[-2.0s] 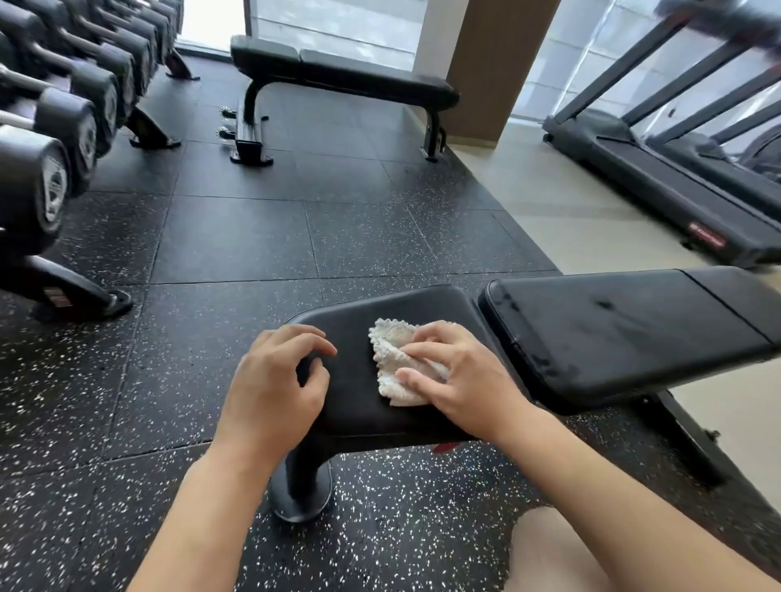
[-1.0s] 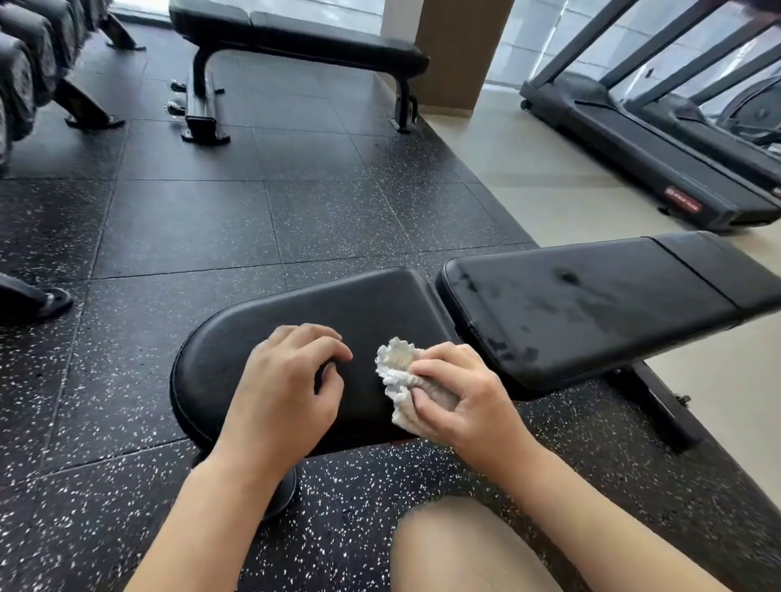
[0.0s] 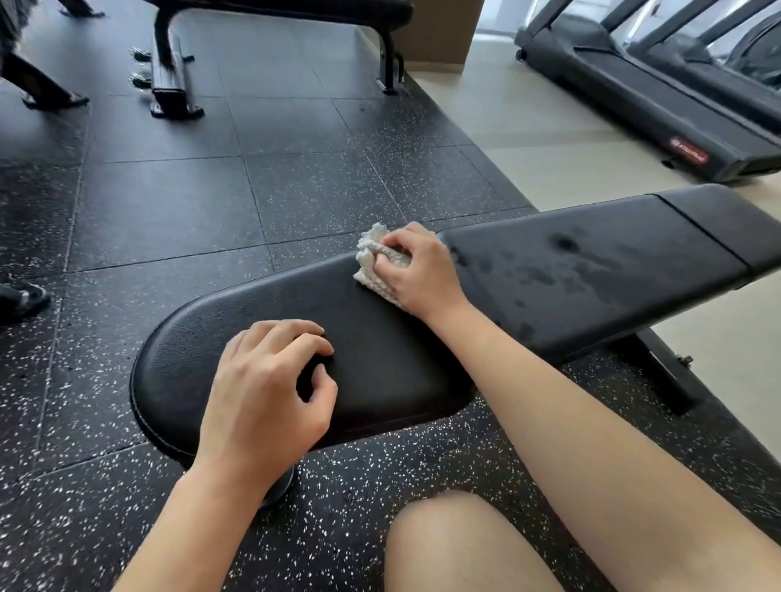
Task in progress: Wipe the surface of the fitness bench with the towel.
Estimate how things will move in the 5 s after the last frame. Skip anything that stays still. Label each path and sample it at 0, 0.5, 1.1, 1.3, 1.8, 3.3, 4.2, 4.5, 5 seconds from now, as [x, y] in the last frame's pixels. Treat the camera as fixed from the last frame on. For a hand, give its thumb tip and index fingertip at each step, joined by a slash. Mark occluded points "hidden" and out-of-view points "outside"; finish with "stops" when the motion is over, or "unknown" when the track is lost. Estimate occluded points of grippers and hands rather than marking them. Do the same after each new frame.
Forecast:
small white towel: [381, 262] [368, 366] [357, 363] [398, 301] [418, 330] [539, 338] [550, 312] [486, 228] [549, 269]
left hand: [314, 372]/[324, 360] [298, 371]/[311, 365] [239, 370]/[253, 361] [271, 411]/[289, 400] [353, 420]/[350, 381] [469, 312]/[471, 313] [516, 339]/[502, 291] [516, 341]/[503, 294] [515, 349]/[502, 301]
right hand: [376, 260]/[380, 256] [369, 363]/[363, 353] [358, 367]/[355, 357] [394, 301]/[396, 295] [421, 334]/[421, 327] [535, 354]/[538, 349] [550, 315]/[545, 309] [481, 223]/[479, 222] [550, 272]/[545, 267]

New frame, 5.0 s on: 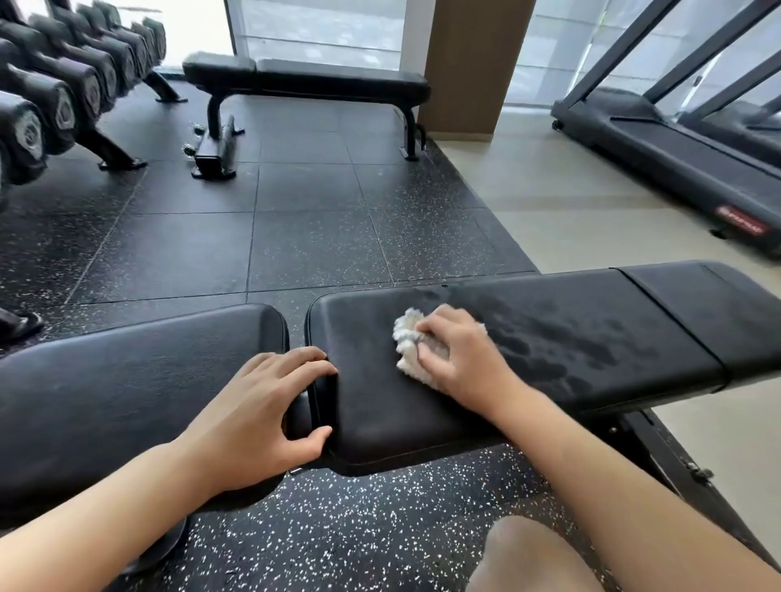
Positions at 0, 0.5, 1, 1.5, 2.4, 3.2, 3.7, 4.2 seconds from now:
small white towel: [420, 345] [374, 362] [390, 300] [449, 336] [432, 284] [444, 281] [425, 372] [377, 359]
left hand: [330, 437]/[337, 378] [329, 430]/[335, 373] [325, 422]/[336, 373] [321, 422]/[335, 378] [319, 384]/[334, 373] [331, 375]/[341, 366] [319, 373]/[337, 359] [315, 364]/[335, 355]
right hand: [419, 349]/[417, 343] [369, 368]/[362, 360] [376, 303]/[378, 300] [445, 336]/[441, 333] [420, 279]/[418, 283] [434, 276]/[432, 283] [431, 378]/[421, 371] [371, 364]/[363, 361]

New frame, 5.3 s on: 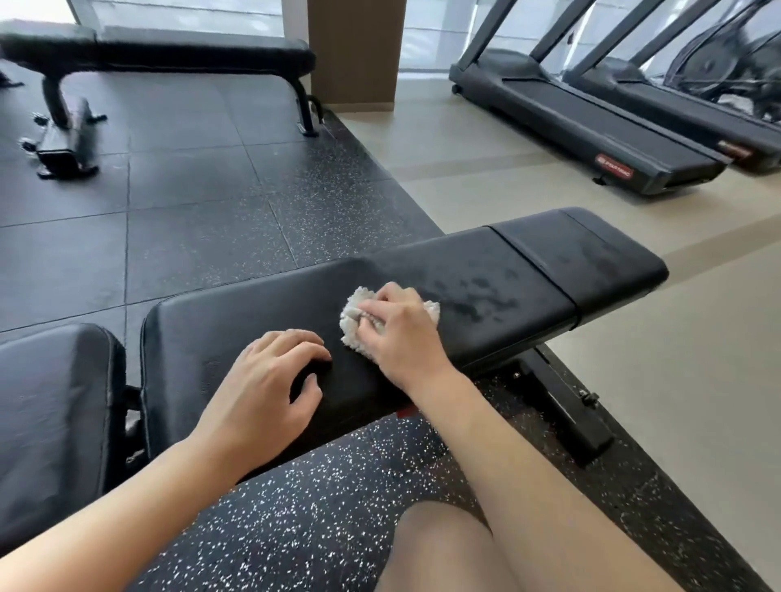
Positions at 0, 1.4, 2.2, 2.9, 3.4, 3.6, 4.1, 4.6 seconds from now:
small white towel: [371, 321] [353, 337] [351, 356] [331, 327] [305, 272] [291, 316] [312, 268] [405, 247]
left hand: [311, 381]/[325, 365] [303, 370]/[301, 351] [291, 372]/[297, 353] [284, 370]/[293, 371] [282, 370]/[291, 377] [282, 375]/[291, 378] [280, 375]/[291, 375] [280, 371]/[293, 371]
right hand: [364, 321]/[356, 319] [353, 337]/[344, 327] [350, 359]/[339, 354] [331, 331]/[319, 327] [293, 270]/[291, 274] [292, 320]/[281, 319] [305, 265]/[301, 271] [401, 243]/[397, 251]

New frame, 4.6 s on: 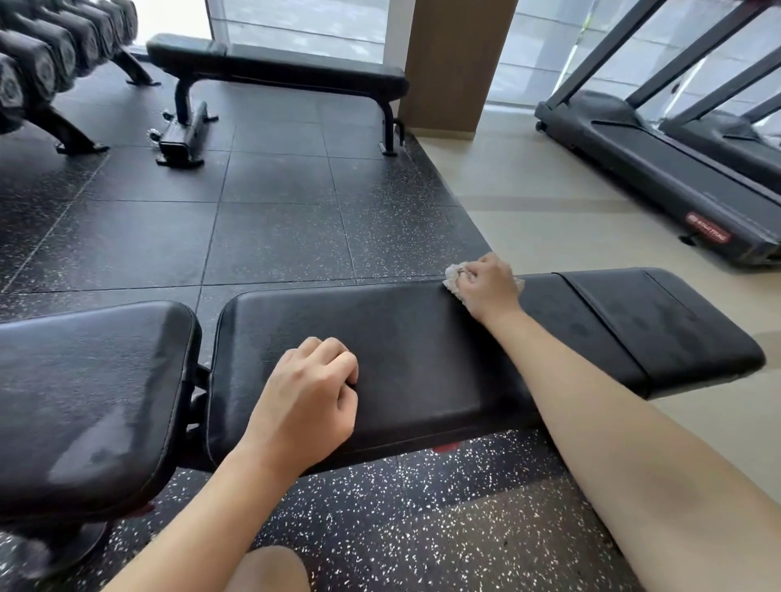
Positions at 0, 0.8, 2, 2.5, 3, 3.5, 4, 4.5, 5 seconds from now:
small white towel: [470, 282] [527, 346] [518, 368] [482, 324] [498, 352] [480, 291] [526, 348] [486, 279] [594, 355]
left hand: [335, 383]/[346, 386] [451, 398]/[465, 391] [455, 399]/[469, 387] [458, 397]/[466, 388] [455, 401]/[464, 395] [452, 389]/[460, 370] [455, 387]/[455, 370] [484, 384]/[483, 374] [577, 384]/[567, 349]
right hand: [467, 278]/[460, 284] [528, 350]/[515, 340] [521, 366]/[509, 367] [481, 324]/[470, 314] [497, 351]/[489, 340] [473, 284]/[467, 285] [525, 345]/[502, 348] [484, 266]/[476, 276] [590, 355]/[577, 348]

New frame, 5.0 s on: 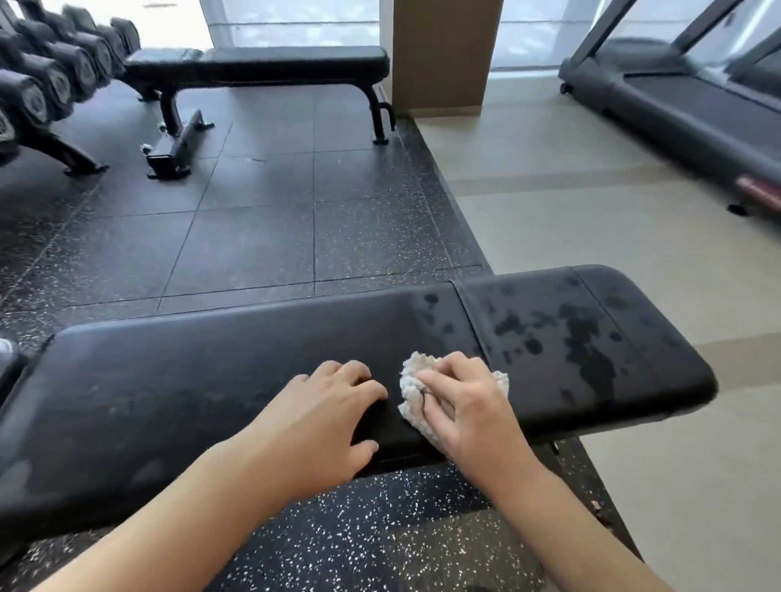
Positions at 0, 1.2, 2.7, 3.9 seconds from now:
small white towel: [433, 393] [421, 306] [435, 321] [323, 385]
left hand: [384, 435]/[395, 386] [378, 416]/[398, 374] [316, 375]/[329, 342] [247, 377]/[270, 347]
right hand: [426, 393]/[414, 384] [416, 293]/[411, 298] [428, 311]/[419, 310] [309, 385]/[309, 389]

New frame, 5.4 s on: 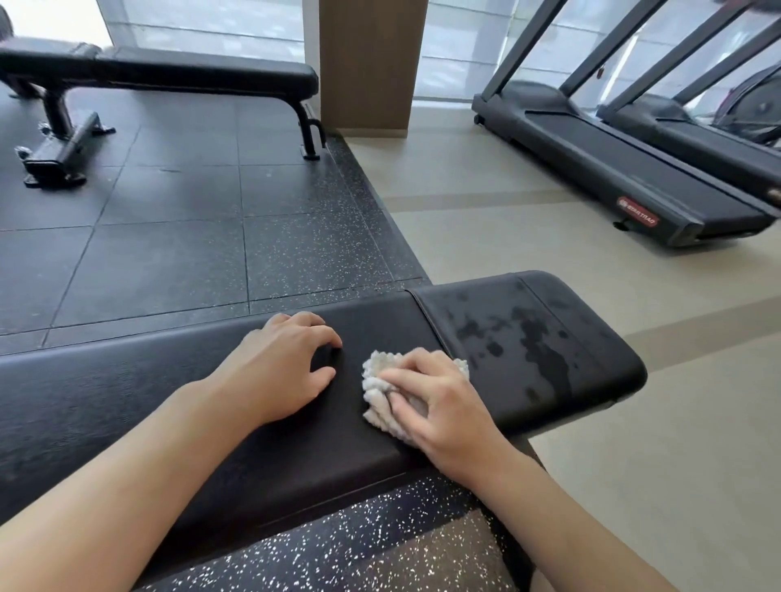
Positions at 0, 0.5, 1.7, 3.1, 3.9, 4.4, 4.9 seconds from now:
small white towel: [398, 391] [376, 324] [386, 363] [472, 344] [478, 351] [471, 367] [454, 307]
left hand: [336, 369]/[344, 342] [335, 369]/[345, 340] [335, 364]/[349, 341] [399, 366]/[417, 358] [424, 379]/[437, 364] [425, 375]/[441, 365] [417, 362]/[429, 360]
right hand: [390, 391]/[375, 382] [370, 326]/[365, 321] [375, 366]/[365, 343] [461, 339]/[456, 326] [472, 342]/[463, 333] [462, 363]/[450, 351] [447, 294]/[440, 289]

